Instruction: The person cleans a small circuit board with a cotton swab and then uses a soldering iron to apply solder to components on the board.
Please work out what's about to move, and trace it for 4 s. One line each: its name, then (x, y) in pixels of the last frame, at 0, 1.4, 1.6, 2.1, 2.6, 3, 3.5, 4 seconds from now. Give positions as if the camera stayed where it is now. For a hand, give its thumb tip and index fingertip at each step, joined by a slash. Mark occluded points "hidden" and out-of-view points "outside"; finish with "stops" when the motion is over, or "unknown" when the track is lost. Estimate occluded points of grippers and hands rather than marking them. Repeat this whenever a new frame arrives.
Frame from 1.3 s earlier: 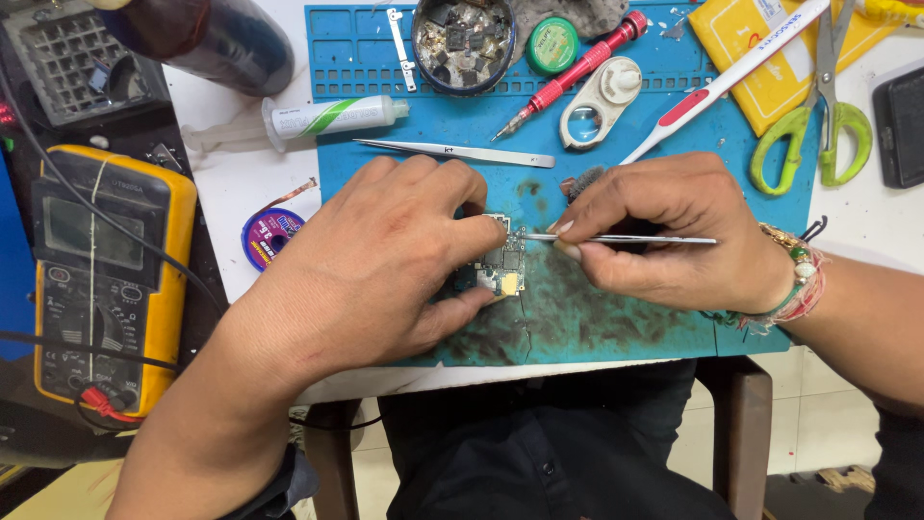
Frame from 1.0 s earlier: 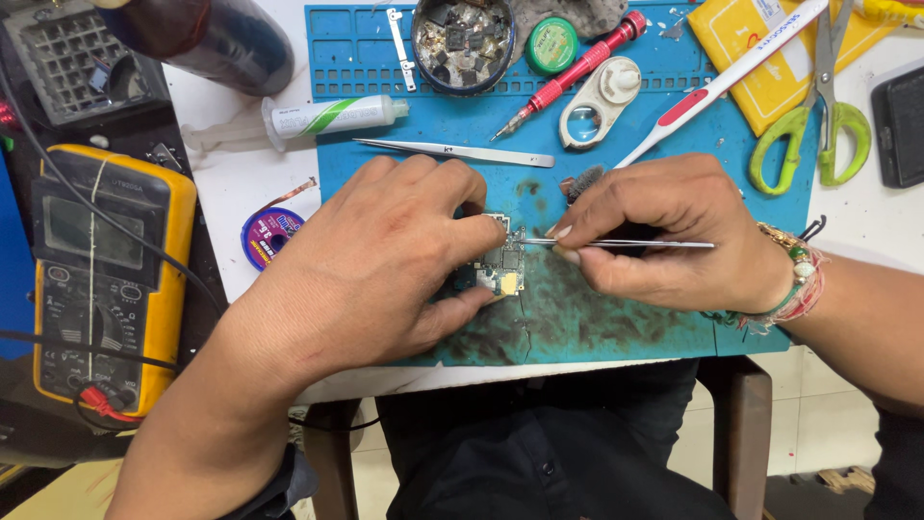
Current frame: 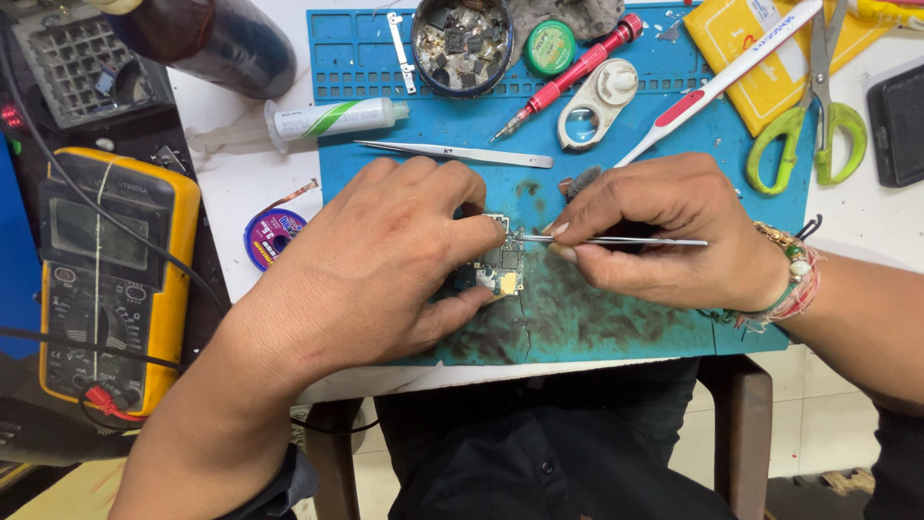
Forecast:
steel scalpel with perforated handle: (614, 240) (616, 240) (617, 240) (615, 242) (645, 209) (647, 196) (620, 221) (629, 224)
right hand: (577, 255)/(568, 240) (579, 255)/(571, 240) (579, 256)/(570, 241) (579, 259)/(571, 243) (588, 221)/(579, 187) (595, 220)/(579, 192) (565, 246)/(570, 224) (567, 251)/(560, 227)

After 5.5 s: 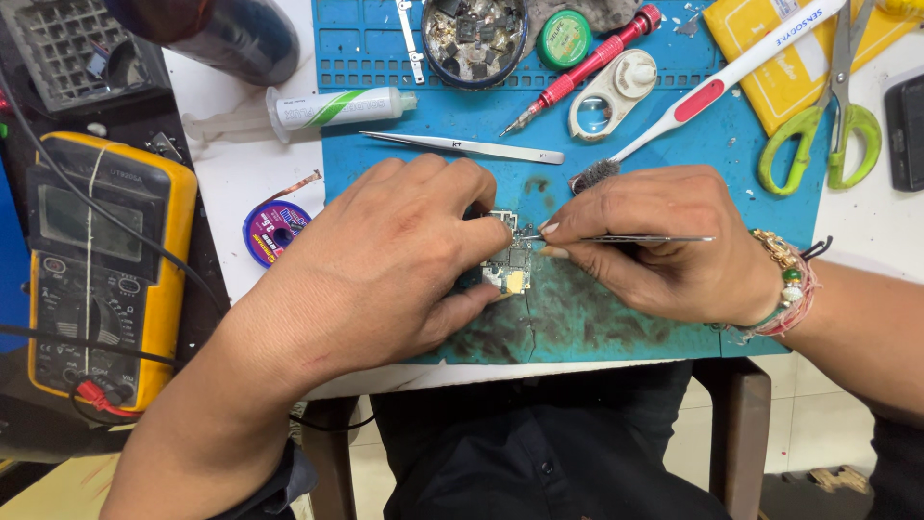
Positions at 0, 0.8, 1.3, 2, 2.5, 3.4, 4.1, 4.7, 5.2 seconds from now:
steel scalpel with perforated handle: (621, 238) (618, 236) (618, 236) (618, 235) (617, 236) (617, 233) (661, 239) hidden hidden
right hand: (565, 248)/(559, 232) (566, 246)/(559, 231) (566, 245)/(557, 232) (567, 245)/(559, 232) (567, 247)/(560, 231) (566, 247)/(560, 232) (592, 254)/(590, 241) (674, 491)/(659, 467) (707, 485)/(723, 443)

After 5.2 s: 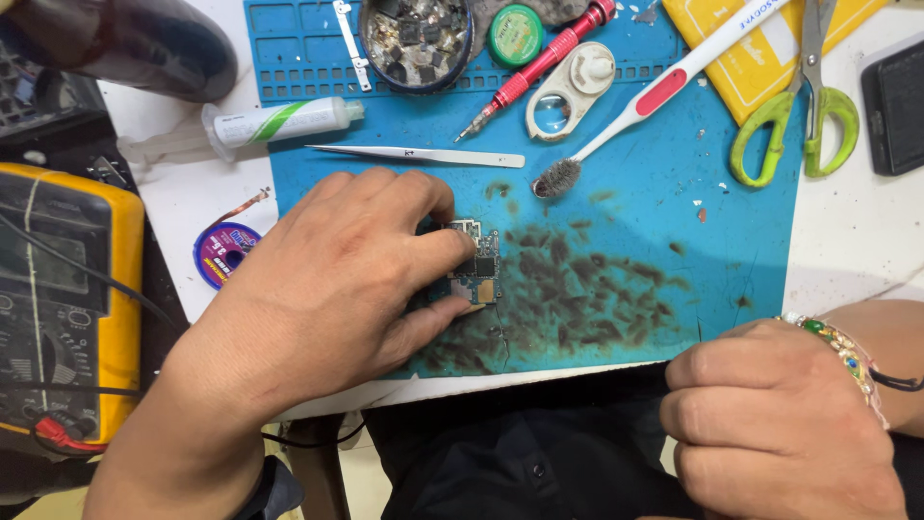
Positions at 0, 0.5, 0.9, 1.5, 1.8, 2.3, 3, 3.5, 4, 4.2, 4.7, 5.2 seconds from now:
small circuit board: (475, 269) (473, 269) (474, 264) (477, 265) (478, 267) (468, 272) (468, 275) (465, 276) (468, 294) (467, 290) (464, 278) (464, 278)
steel scalpel with perforated handle: hidden hidden hidden (637, 26) (701, 16) stops
white and red toothbrush: (674, 81) (674, 81) (674, 81) (652, 92) (621, 136) (579, 207) (537, 230) (550, 148) (587, 199) (602, 218) (559, 237) (572, 223)
left hand: (462, 307)/(459, 257) (459, 306)/(456, 258) (461, 304)/(456, 255) (461, 308)/(455, 258) (463, 306)/(453, 259) (463, 306)/(459, 236) (466, 308)/(468, 243) (469, 312)/(452, 254) (462, 326)/(447, 250) (462, 323)/(447, 248) (465, 316)/(450, 250) (466, 317)/(450, 252)
right hand: (689, 486)/(705, 442) (702, 469)/(724, 443) (688, 468)/(716, 439) (655, 121)/(643, 83) (630, 147)/(626, 121) (605, 229)/(553, 225) (578, 237)/(538, 231) (588, 150)/(566, 138) (605, 43)/(605, 33) (577, 227)/(575, 210) (565, 247)/(564, 229) (573, 234)/(569, 212)

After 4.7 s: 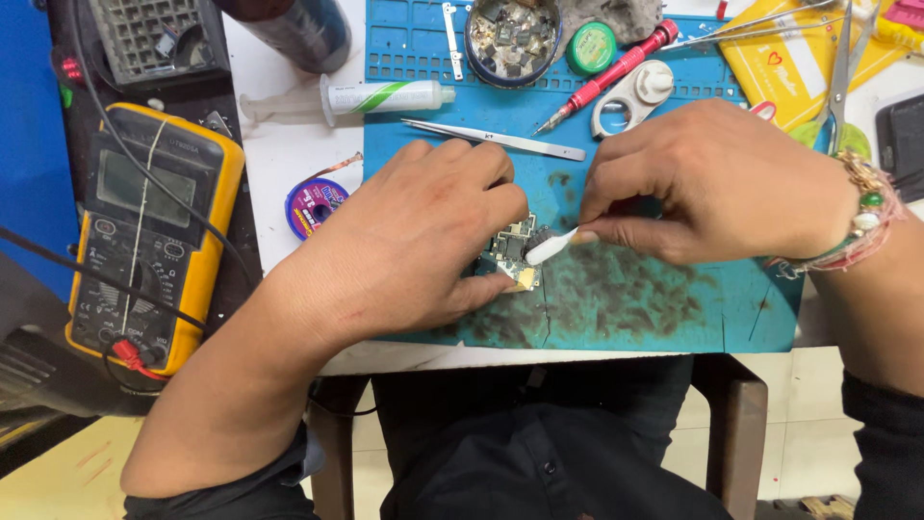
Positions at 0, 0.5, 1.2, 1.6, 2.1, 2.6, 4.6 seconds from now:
small circuit board: (513, 253) (513, 252) (514, 258) (507, 262) (509, 267) (524, 287) hidden
white and red toothbrush: (614, 214) (626, 203) (625, 184) (602, 227) (657, 175) (677, 175) hidden
left hand: (508, 290)/(504, 224) (511, 290)/(505, 225) (513, 298)/(504, 233) (510, 298)/(510, 233) (508, 305)/(511, 232) (523, 317)/(512, 248) (918, 224)/outside
right hand: (606, 236)/(606, 220) (614, 225)/(613, 205) (612, 215)/(613, 199) (600, 249)/(604, 230) (620, 212)/(635, 190) (621, 190)/(632, 168) (642, 198)/(618, 172)

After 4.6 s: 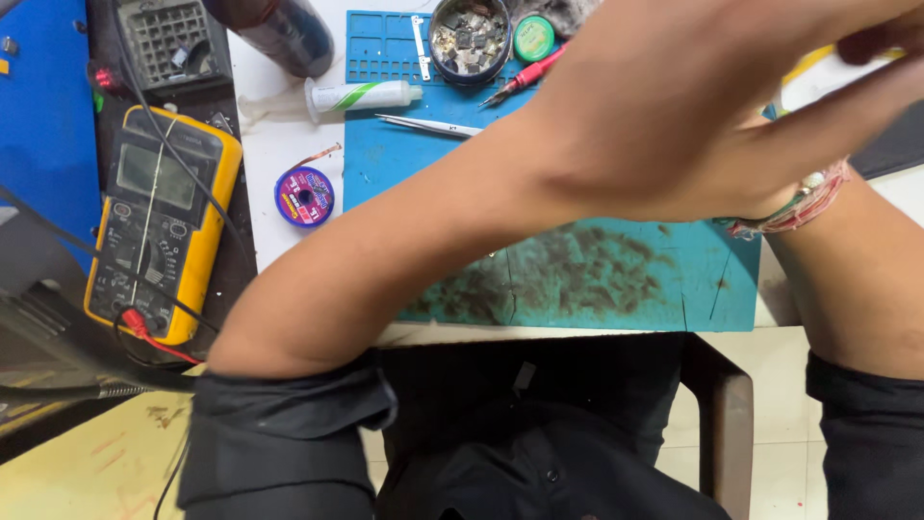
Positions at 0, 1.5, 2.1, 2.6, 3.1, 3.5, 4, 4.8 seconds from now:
small circuit board: hidden (520, 196) (516, 196) (521, 198) (524, 198) (526, 198) (522, 191) (512, 173)
white and red toothbrush: hidden (609, 154) (603, 158) (706, 47) (792, 23) stops
silver pointed tweezers: (445, 129) (445, 129) (445, 129) (445, 129) (494, 106) (625, 43) (674, 69) (673, 101)
left hand: (823, 83)/(856, 44) (498, 227)/(537, 157) (495, 234)/(534, 159) (498, 232)/(538, 161) (500, 236)/(540, 162) (501, 233)/(537, 157) (499, 227)/(527, 149) (497, 201)/(488, 142)
right hand: (624, 151)/(599, 124) (596, 191)/(603, 170) (586, 199)/(599, 179) (644, 105)/(651, 80) (550, 126)/(560, 112) (676, 58)/(699, 44) (597, 93)/(599, 74) (611, 138)/(608, 113)

